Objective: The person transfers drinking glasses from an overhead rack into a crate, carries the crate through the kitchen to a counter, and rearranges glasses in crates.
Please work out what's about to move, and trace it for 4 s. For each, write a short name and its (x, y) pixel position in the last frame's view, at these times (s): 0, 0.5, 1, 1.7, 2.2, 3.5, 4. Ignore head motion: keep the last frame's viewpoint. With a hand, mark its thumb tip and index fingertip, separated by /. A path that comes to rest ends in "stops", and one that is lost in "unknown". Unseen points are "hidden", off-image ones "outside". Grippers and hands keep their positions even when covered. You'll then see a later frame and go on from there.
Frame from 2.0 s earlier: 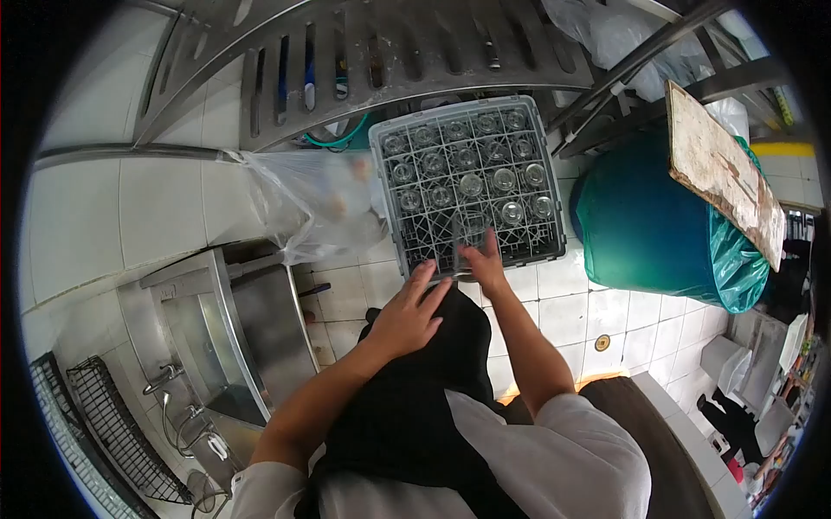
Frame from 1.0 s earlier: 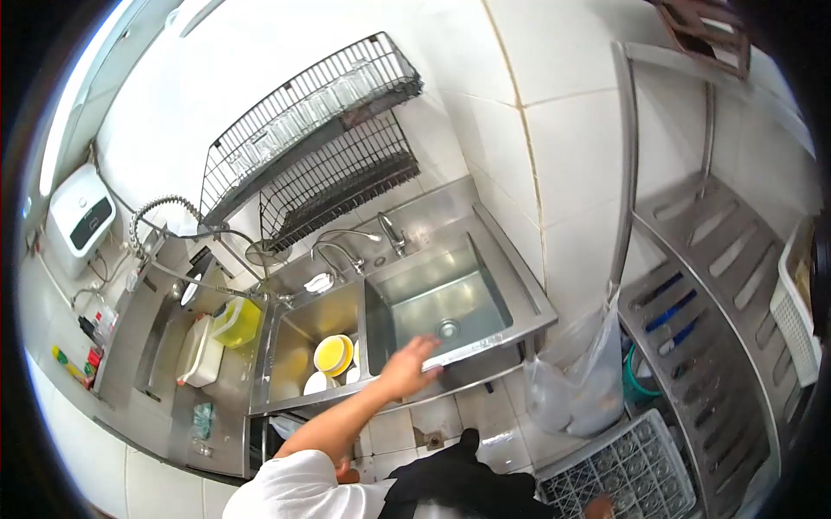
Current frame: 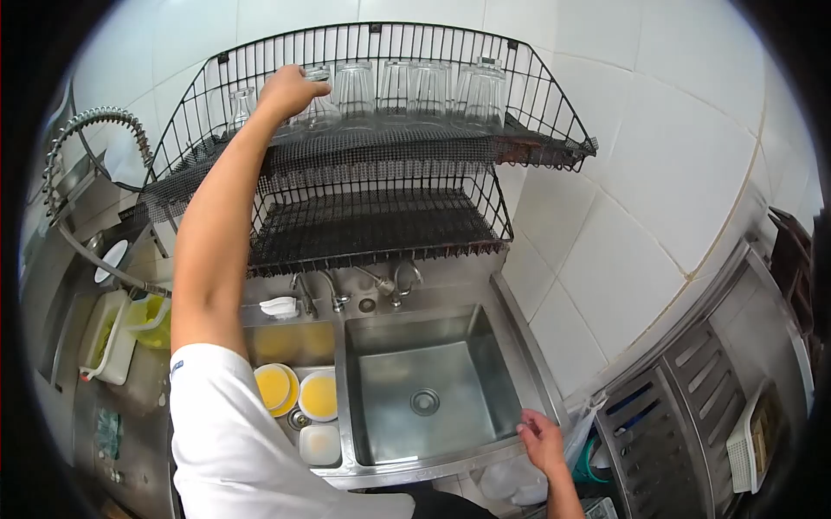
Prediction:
clear drinking glass: (483, 100) (483, 100) (484, 99) (640, 190) outside outside outside
clear drinking glass: (427, 93) (427, 93) (355, 100) hidden hidden outside outside
small glass carafe: (316, 101) (244, 122) (239, 114) stops
left hand: (323, 87)/(300, 79) (248, 104)/(229, 92) (360, 57)/(343, 34) (368, 76)/(354, 57) (616, 88)/(549, 16) outside outside
right hand: (520, 429)/(525, 414) (530, 137)/(530, 114) (468, 89)/(483, 68) (679, 219)/(680, 193) outside outside outside

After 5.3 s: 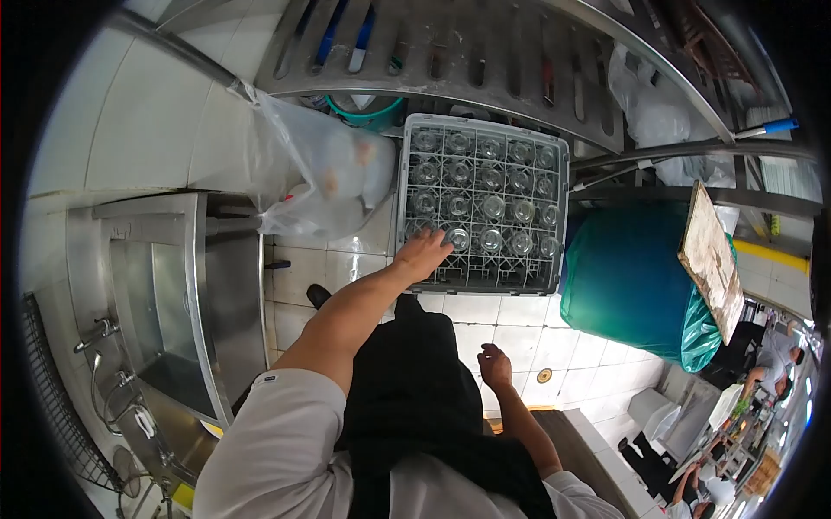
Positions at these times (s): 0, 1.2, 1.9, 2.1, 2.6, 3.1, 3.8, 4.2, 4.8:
clear drinking glass: hidden hidden hidden hidden hidden hidden (163, 375) (315, 328) (559, 287)
left hand: (429, 257)/(443, 248) (177, 361)/(162, 345) unknown
right hand: (481, 355)/(484, 348) (339, 302)/(340, 288) unknown

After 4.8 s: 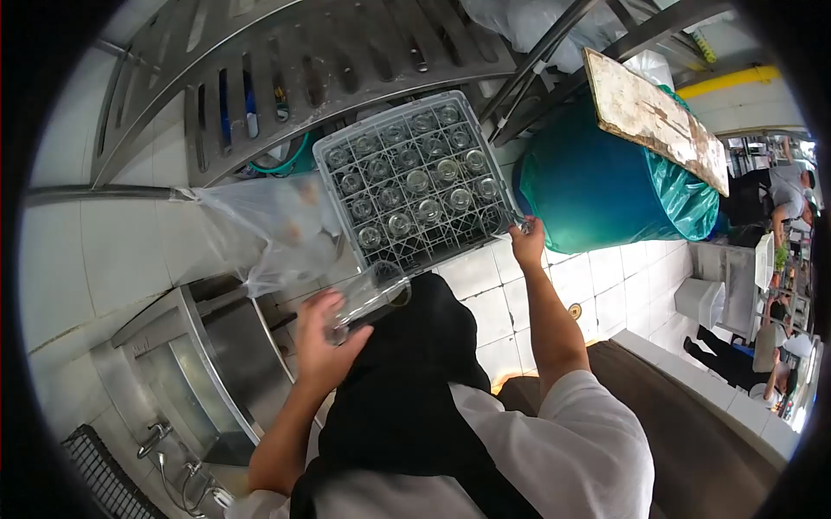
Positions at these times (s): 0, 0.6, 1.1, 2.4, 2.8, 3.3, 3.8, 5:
clear drinking glass: (517, 221) (499, 213) stops
clear drinking glass: (367, 298) (465, 234) (476, 223) stops
left hand: (364, 332)/(336, 297) (463, 255)/(464, 229) (472, 247)/(480, 227) (411, 283)/(408, 273) (199, 410)/(181, 404) unknown
right hand: (510, 229)/(524, 220) (496, 222)/(509, 203) (505, 245)/(512, 230) (475, 297)/(477, 286) (401, 300)/(398, 290) (269, 362)/(260, 349) (258, 411)/(250, 399) outside

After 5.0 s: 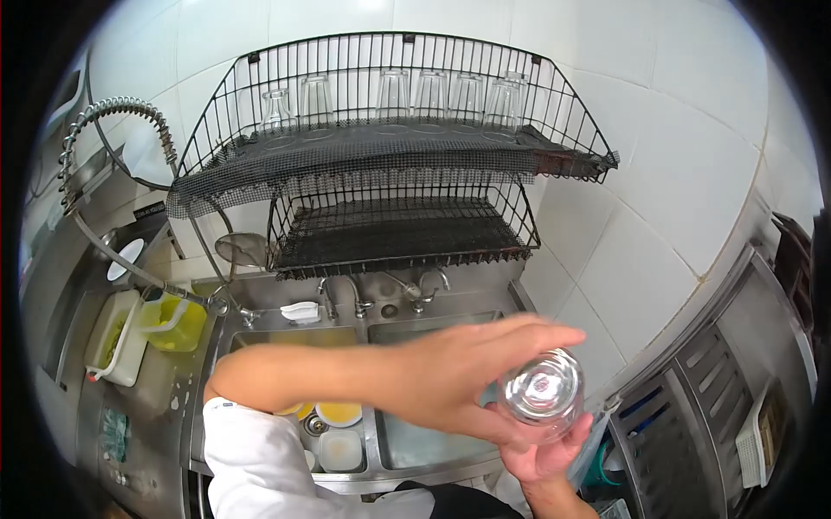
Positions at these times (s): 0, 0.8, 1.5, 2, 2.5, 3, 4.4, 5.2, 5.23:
small glass carafe: (540, 393) (527, 450) outside outside outside stops
small glass carafe: (277, 112) hidden hidden (616, 415) outside outside outside hidden hidden
left hand: (519, 428)/(575, 324) (280, 99)/(270, 84) unknown
right hand: (602, 416)/(537, 361) (561, 469)/(559, 442) unknown

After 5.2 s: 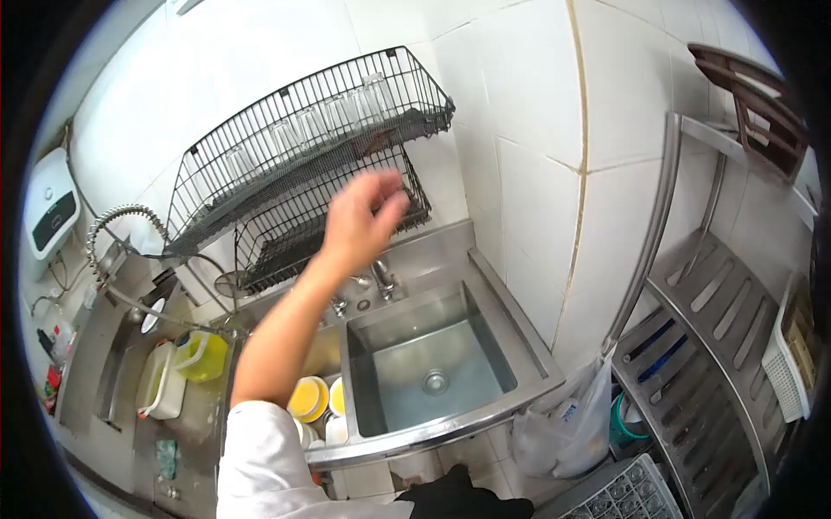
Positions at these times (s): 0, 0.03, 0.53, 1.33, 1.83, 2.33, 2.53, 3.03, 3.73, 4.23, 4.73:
tall glass carafe: (378, 96) (378, 96) (367, 97) (380, 93) (384, 89) (451, 192) (504, 290) outside outside outside outside
left hand: (404, 203)/(399, 181) (392, 176)/(385, 156) (370, 74)/(363, 75) (385, 76)/(386, 68) (392, 67)/(390, 55) (333, 23)/(327, 8) (382, 155)/(362, 111) (576, 499)/(600, 476) outside/(588, 506) outside/(573, 495) (550, 518)/(574, 495)
right hand: (561, 504)/(581, 503) (561, 501)/(581, 500) (537, 516)/(559, 518) outside outside (523, 464)/(547, 457) (494, 451)/(544, 430) outside outside outside outside

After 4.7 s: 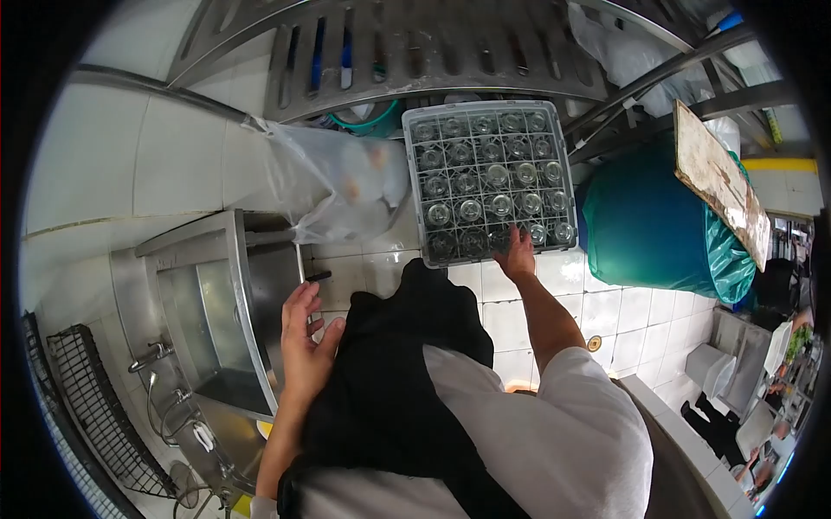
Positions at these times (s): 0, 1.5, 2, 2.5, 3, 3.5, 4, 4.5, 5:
clear drinking glass: hidden hidden hidden hidden (103, 439) (169, 386) (191, 381) (286, 300) (405, 217)
clear drinking glass: hidden hidden hidden hidden hidden (101, 488) (113, 450) (153, 375) (269, 246)
right hand: (496, 257)/(516, 225) (305, 309)/(296, 283) (260, 341)/(251, 319) (164, 456)/(125, 424) (109, 465)/(88, 409) (170, 407)/(167, 363) (187, 396)/(184, 358) unknown

